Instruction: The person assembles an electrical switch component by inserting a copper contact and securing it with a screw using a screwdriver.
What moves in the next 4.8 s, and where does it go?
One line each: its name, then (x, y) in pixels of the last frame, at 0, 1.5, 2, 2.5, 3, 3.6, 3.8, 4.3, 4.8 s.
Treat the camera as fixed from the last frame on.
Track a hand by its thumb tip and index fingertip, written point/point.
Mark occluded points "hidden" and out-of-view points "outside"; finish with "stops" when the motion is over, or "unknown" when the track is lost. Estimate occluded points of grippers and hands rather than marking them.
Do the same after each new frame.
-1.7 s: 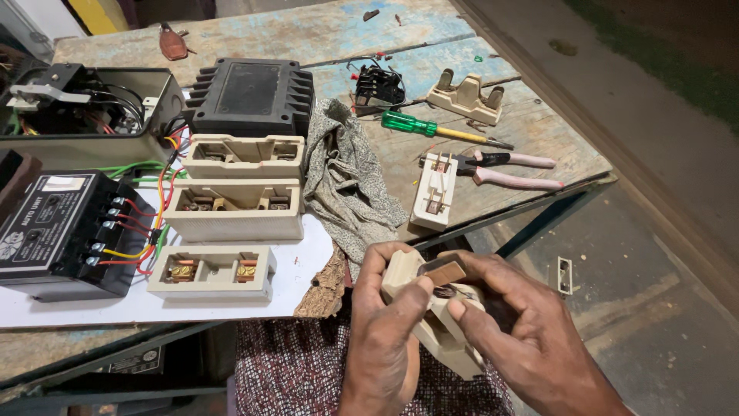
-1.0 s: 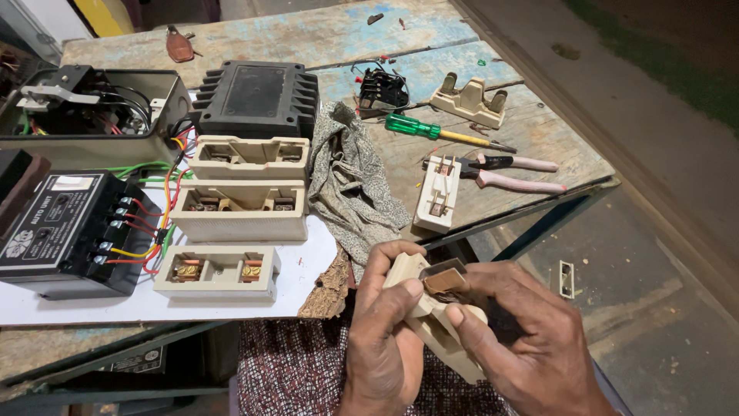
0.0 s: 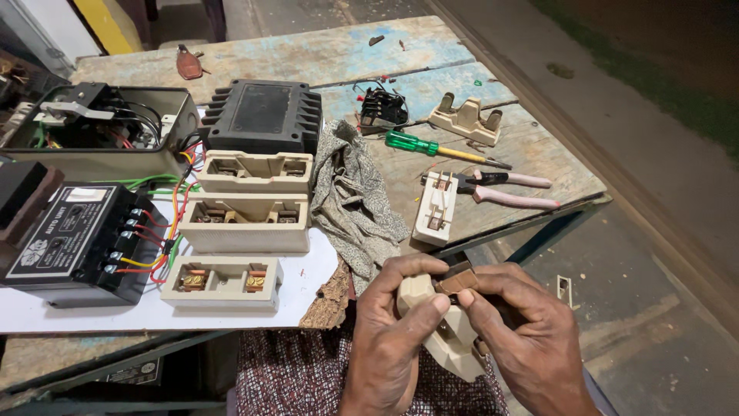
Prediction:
beige ceramic fuse carrier with copper contacts: (442, 324) (434, 319) (419, 312) (422, 317) (425, 341) (434, 355) stops
left hand: (446, 301)/(441, 271) (432, 314)/(418, 263) (441, 317)/(415, 262) (442, 320)/(423, 261) (415, 344)/(432, 295) (403, 327)/(429, 297) (398, 322)/(427, 295) (402, 314)/(423, 287) (399, 311)/(422, 286)
right hand: (465, 301)/(459, 285) (458, 306)/(454, 288) (450, 311)/(456, 285) (457, 310)/(457, 290) (460, 301)/(455, 301) (451, 317)/(444, 315) (449, 320)/(441, 317) (448, 303)/(438, 298) (444, 311)/(438, 307)

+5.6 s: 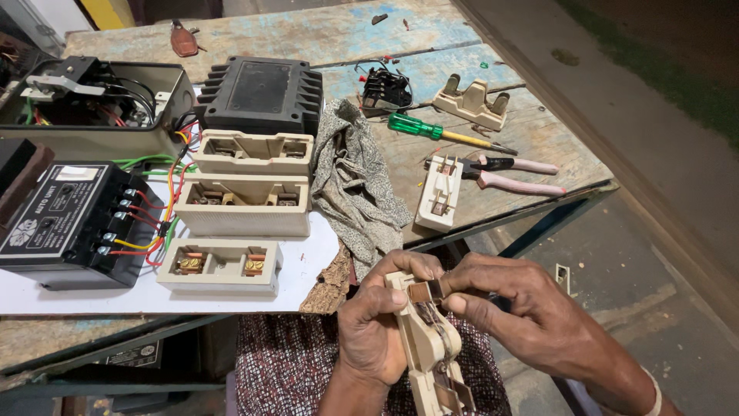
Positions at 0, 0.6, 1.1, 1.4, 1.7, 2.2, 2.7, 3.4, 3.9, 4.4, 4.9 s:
beige ceramic fuse carrier with copper contacts: (430, 341) (433, 337) (443, 331) (445, 328) (442, 325) (436, 334) (424, 315) (385, 309) (384, 314) (387, 316) (402, 320)
thin copper fuse wire: (435, 317) (438, 313) (452, 304) (445, 302) (440, 294) (449, 301) (429, 304) (431, 386) (429, 379) (436, 359) (429, 329)
left hand: (395, 298)/(421, 274) (399, 296)/(424, 270) (422, 278)/(426, 254) (421, 260)/(443, 261) (417, 270)/(443, 263) (429, 283)/(448, 268) (394, 269)/(414, 247) (339, 273)/(359, 238) (337, 276)/(359, 243) (346, 280)/(366, 241) (369, 284)/(386, 242)
right hand: (453, 306)/(441, 303) (448, 290)/(449, 291) (459, 279)/(461, 278) (452, 277)/(466, 278) (453, 270)/(462, 274) (465, 271)/(466, 273) (605, 407)/outside (462, 409)/(469, 384) (459, 385)/(456, 387) (477, 360)/(472, 357) (463, 337)/(455, 326)

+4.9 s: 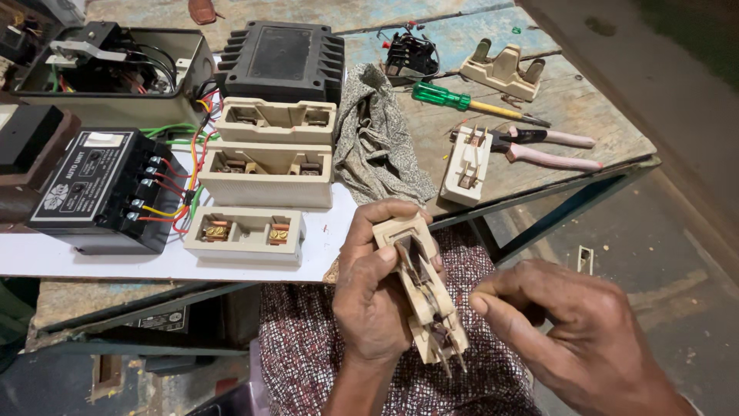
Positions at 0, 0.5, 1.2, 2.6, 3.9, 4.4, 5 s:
beige ceramic fuse carrier with copper contacts: (424, 291) (429, 292) (444, 303) (483, 262) (488, 265) (496, 271) (484, 290)
thin copper fuse wire: (450, 303) (451, 296) (456, 287) (491, 245) (496, 249) (506, 253) (493, 270)
left hand: (391, 254)/(409, 213) (400, 253)/(422, 216) (437, 265)/(448, 227) (459, 271)/(492, 228) (455, 285)/(492, 229) (463, 313)/(486, 205) (473, 301)/(484, 217)
right hand: (486, 311)/(477, 300) (487, 304)/(485, 297) (465, 297)/(484, 279) (514, 229)/(523, 217) (522, 247)/(536, 240) (526, 250)/(531, 244) (504, 268)/(517, 262)

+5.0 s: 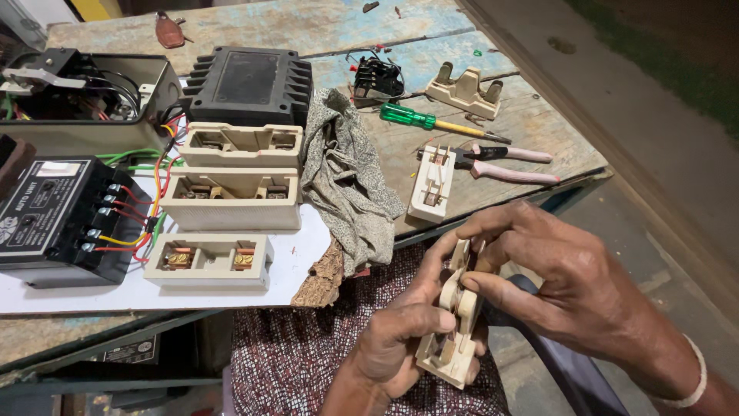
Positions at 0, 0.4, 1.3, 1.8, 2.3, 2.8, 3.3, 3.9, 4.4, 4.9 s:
beige ceramic fuse carrier with copper contacts: (455, 307) (451, 307) (447, 307) (449, 304) (446, 303) (440, 295) (442, 300) (438, 297) (435, 294) (415, 282)
thin copper fuse wire: (462, 288) (458, 286) (457, 278) (458, 277) (455, 273) (442, 272) (461, 265) (476, 264) (470, 265) (478, 290)
left hand: (444, 320)/(455, 234) (445, 326)/(454, 230) (439, 324)/(454, 231) (438, 324)/(450, 226) (441, 315)/(447, 226) (434, 309)/(432, 218) (436, 317)/(436, 222) (432, 313)/(431, 219) (424, 309)/(420, 215) (421, 282)/(400, 203)
right hand: (472, 285)/(485, 279) (469, 291)/(478, 284) (481, 278)/(486, 265) (480, 282)/(485, 264) (471, 270)/(479, 257) (470, 328)/(484, 295) (488, 274)/(485, 244) (495, 259)/(506, 252) (490, 261)/(512, 252) (524, 285)/(537, 273)

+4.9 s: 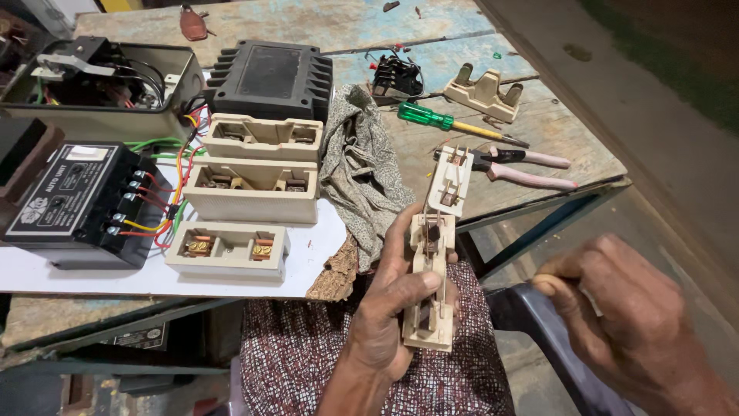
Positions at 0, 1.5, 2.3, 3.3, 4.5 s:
thin copper fuse wire: (491, 290) (447, 289) (450, 289) (445, 293) (460, 296)
left hand: (437, 279)/(415, 201) (440, 298)/(399, 192) (441, 296)/(402, 195) (438, 296)/(397, 195) (432, 294)/(401, 193)
right hand: (537, 287)/(552, 276) (467, 329)/(451, 309) (475, 316)/(461, 310) (467, 335)/(462, 316) (514, 306)/(502, 297)

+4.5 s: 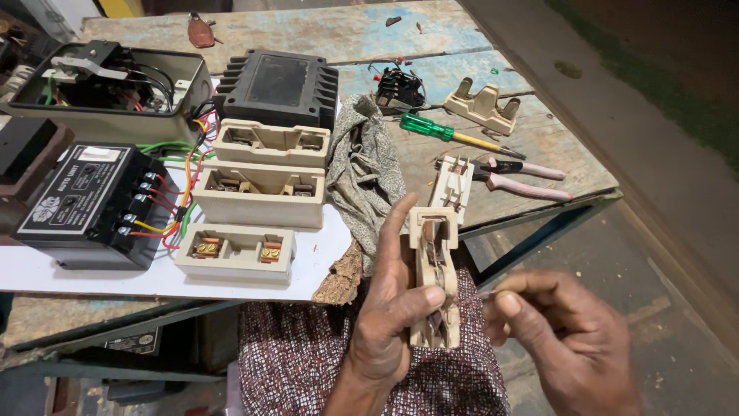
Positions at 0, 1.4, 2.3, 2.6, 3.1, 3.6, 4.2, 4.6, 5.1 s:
beige ceramic fuse carrier with copper contacts: (435, 276) (428, 269) (428, 263) (431, 264) (433, 265) (436, 268) (433, 270) (430, 271) (428, 265)
left hand: (436, 292)/(404, 197) (428, 285)/(400, 193) (426, 280)/(392, 190) (422, 300)/(388, 188) (430, 306)/(390, 187) (434, 301)/(391, 185) (433, 309)/(391, 188) (423, 306)/(389, 190) (422, 301)/(381, 189)
right hand: (511, 307)/(499, 299) (509, 320)/(505, 316) (489, 291)/(472, 294) (487, 284)/(472, 293) (493, 284)/(475, 295) (479, 291)/(462, 298) (473, 297)/(457, 300) (478, 294)/(463, 285) (450, 327)/(457, 266)

